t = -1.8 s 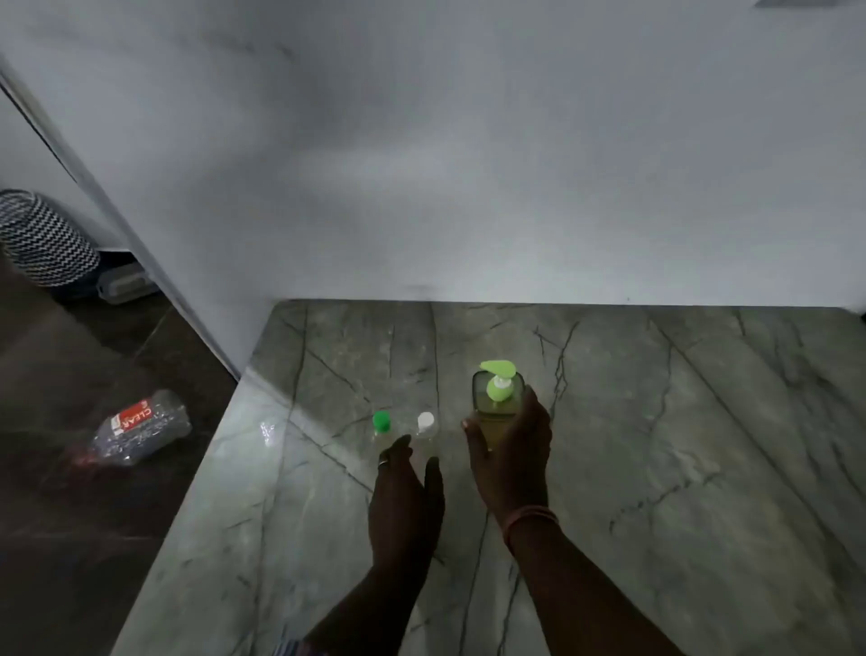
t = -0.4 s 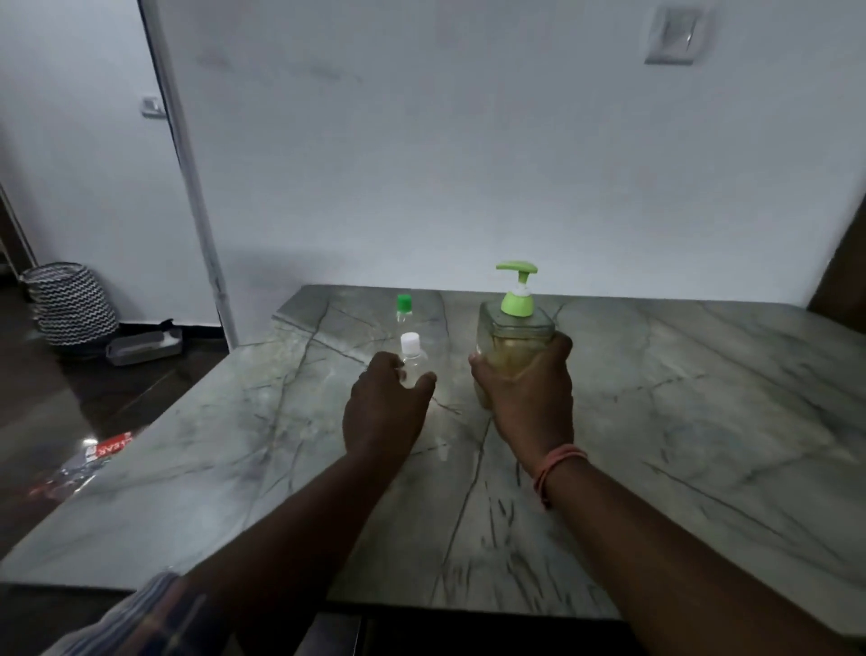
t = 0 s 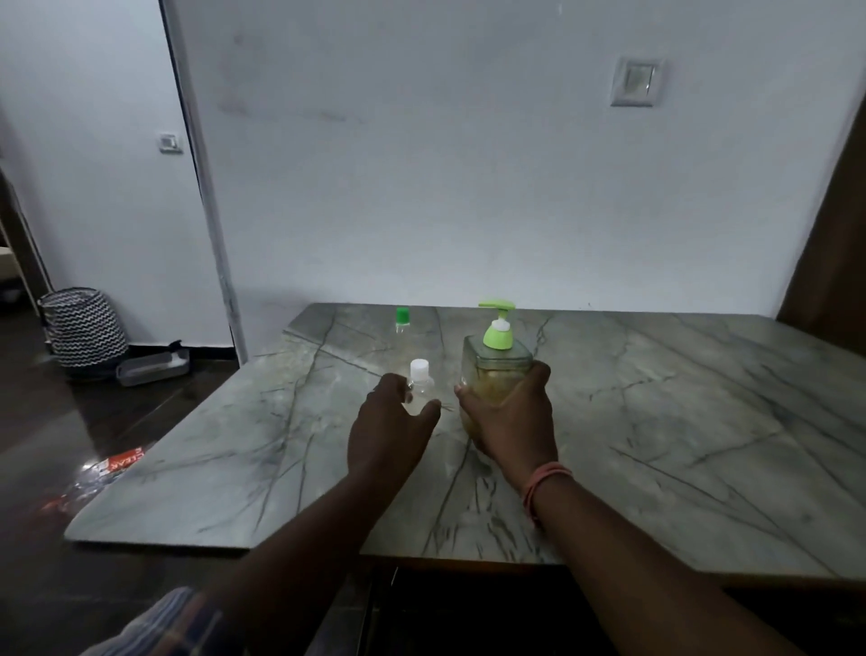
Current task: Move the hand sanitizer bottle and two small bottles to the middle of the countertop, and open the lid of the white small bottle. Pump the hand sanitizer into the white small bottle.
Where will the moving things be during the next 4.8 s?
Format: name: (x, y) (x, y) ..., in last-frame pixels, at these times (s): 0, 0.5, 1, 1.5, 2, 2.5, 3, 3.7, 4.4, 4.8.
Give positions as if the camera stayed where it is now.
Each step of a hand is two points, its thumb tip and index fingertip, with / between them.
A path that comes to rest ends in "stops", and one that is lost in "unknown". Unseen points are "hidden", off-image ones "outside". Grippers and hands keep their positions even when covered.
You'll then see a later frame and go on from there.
hand sanitizer bottle with green pump: (497, 379) (486, 366) (483, 365) (483, 365) (483, 365) (483, 365) (483, 365) (483, 365) (461, 371) (447, 375)
small clear bottle (white-capped): (421, 396) (418, 386) (402, 380) (385, 375) (389, 369) (389, 373) (384, 373) (366, 353) (403, 355) (402, 349)
small white bottle cap: (419, 368) (420, 360) (397, 357) (391, 352) (398, 349) (401, 353) (416, 355) hidden hidden hidden
left hand: (437, 400)/(412, 395) (434, 391)/(416, 379) (408, 388)/(406, 379) (393, 394)/(402, 379) (406, 383)/(405, 368) (405, 387)/(403, 375) (399, 386)/(397, 373) (389, 358)/(380, 343) (414, 352)/(415, 339) (411, 354)/(406, 338)
right hand: (455, 384)/(515, 365) (449, 371)/(516, 342) (384, 353)/(398, 356) (400, 364)/(378, 338) (392, 359)/(393, 324) (393, 356)/(398, 332) (416, 355)/(408, 340) (395, 354)/(394, 343) (465, 288)/(445, 315) (438, 300)/(424, 315)

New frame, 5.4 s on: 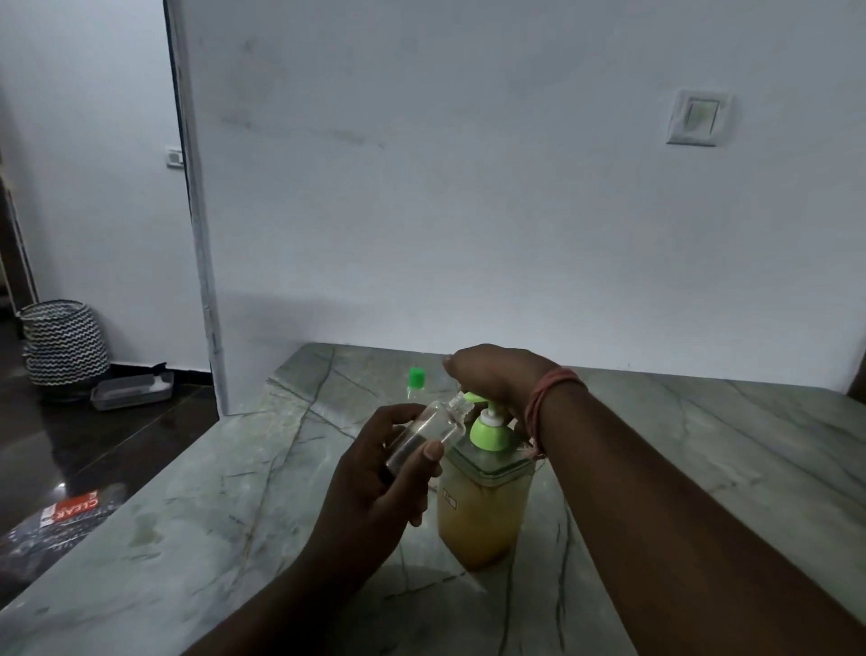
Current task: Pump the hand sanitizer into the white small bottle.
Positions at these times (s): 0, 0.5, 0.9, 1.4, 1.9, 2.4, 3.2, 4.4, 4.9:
left hand: (435, 442)/(433, 416) (422, 422)/(434, 418) (412, 427)/(444, 423) (401, 419)/(446, 438) (389, 411)/(442, 450) (389, 410)/(451, 426) stops
right hand: (456, 361)/(454, 386) (452, 363)/(454, 376) (453, 363)/(456, 377) (452, 363)/(458, 382) (436, 359)/(449, 372) (443, 341)/(460, 367) (439, 360)/(454, 368) (449, 359)/(455, 377) (458, 363)/(461, 388)

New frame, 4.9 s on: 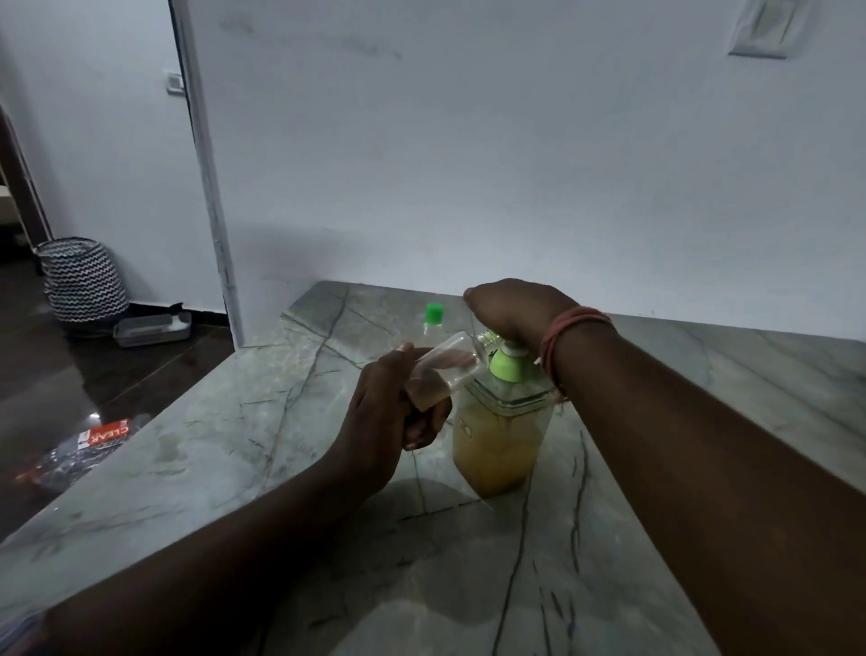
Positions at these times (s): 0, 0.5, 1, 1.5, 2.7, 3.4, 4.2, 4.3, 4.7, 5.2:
left hand: (407, 340)/(468, 361) (399, 334)/(462, 355) (409, 340)/(456, 368) (423, 347)/(452, 372) (427, 352)/(455, 367) (424, 350)/(458, 361) (420, 347)/(454, 367) (420, 350)/(456, 366) (424, 347)/(450, 372) (422, 343)/(446, 381)
right hand: (478, 296)/(480, 322) (460, 293)/(471, 310) (460, 294)/(473, 319) (445, 307)/(465, 318) (465, 296)/(472, 319) (449, 311)/(466, 322) (449, 300)/(462, 317) (444, 311)/(465, 320) (457, 299)/(466, 318) (459, 296)/(468, 317)

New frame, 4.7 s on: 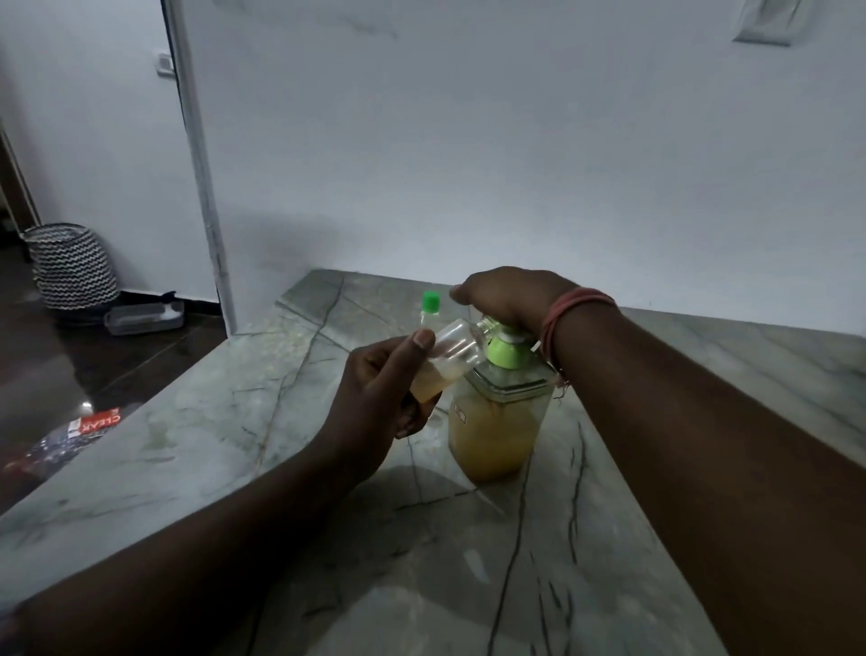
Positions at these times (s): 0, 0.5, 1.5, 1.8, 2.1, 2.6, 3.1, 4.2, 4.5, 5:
left hand: (425, 332)/(451, 359) (423, 328)/(446, 368) (421, 327)/(448, 370) (413, 318)/(453, 359) (387, 318)/(458, 348) (390, 312)/(459, 342) (391, 312)/(463, 340) (418, 321)/(443, 364) (418, 323)/(450, 361) (412, 320)/(448, 358)
right hand: (459, 285)/(468, 305) (461, 281)/(470, 304) (468, 277)/(471, 299) (451, 279)/(468, 307) (453, 289)/(463, 304) (456, 266)/(466, 289) (457, 267)/(469, 287) (476, 256)/(480, 286) (464, 252)/(482, 286) (466, 278)/(484, 301)

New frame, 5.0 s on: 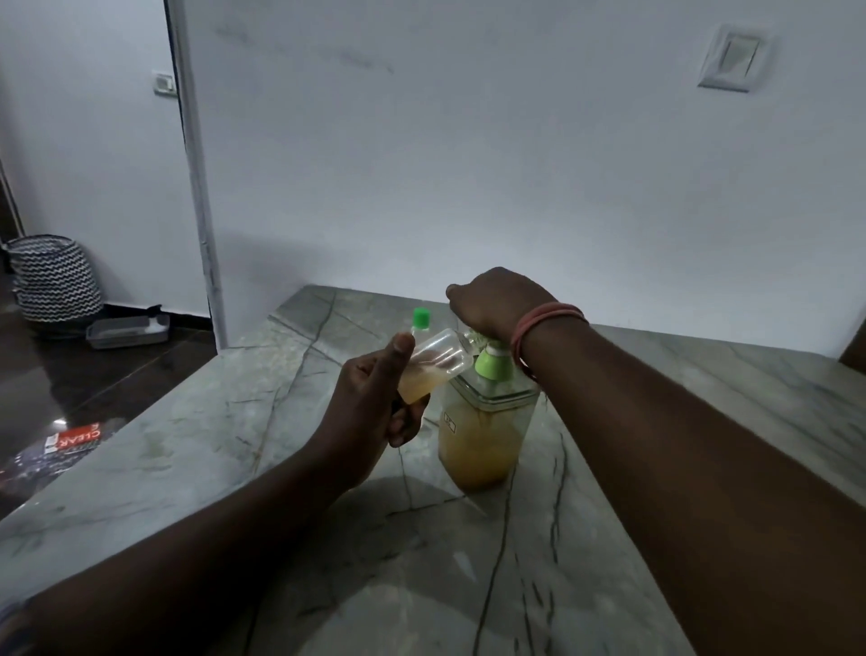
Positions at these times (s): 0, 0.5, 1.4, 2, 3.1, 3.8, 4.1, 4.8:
right hand: (456, 294)/(473, 316) (453, 290)/(467, 313) (444, 292)/(468, 302) (448, 287)/(466, 312) (449, 284)/(468, 313) (443, 284)/(465, 308) (444, 278)/(464, 309) (454, 295)/(464, 316)

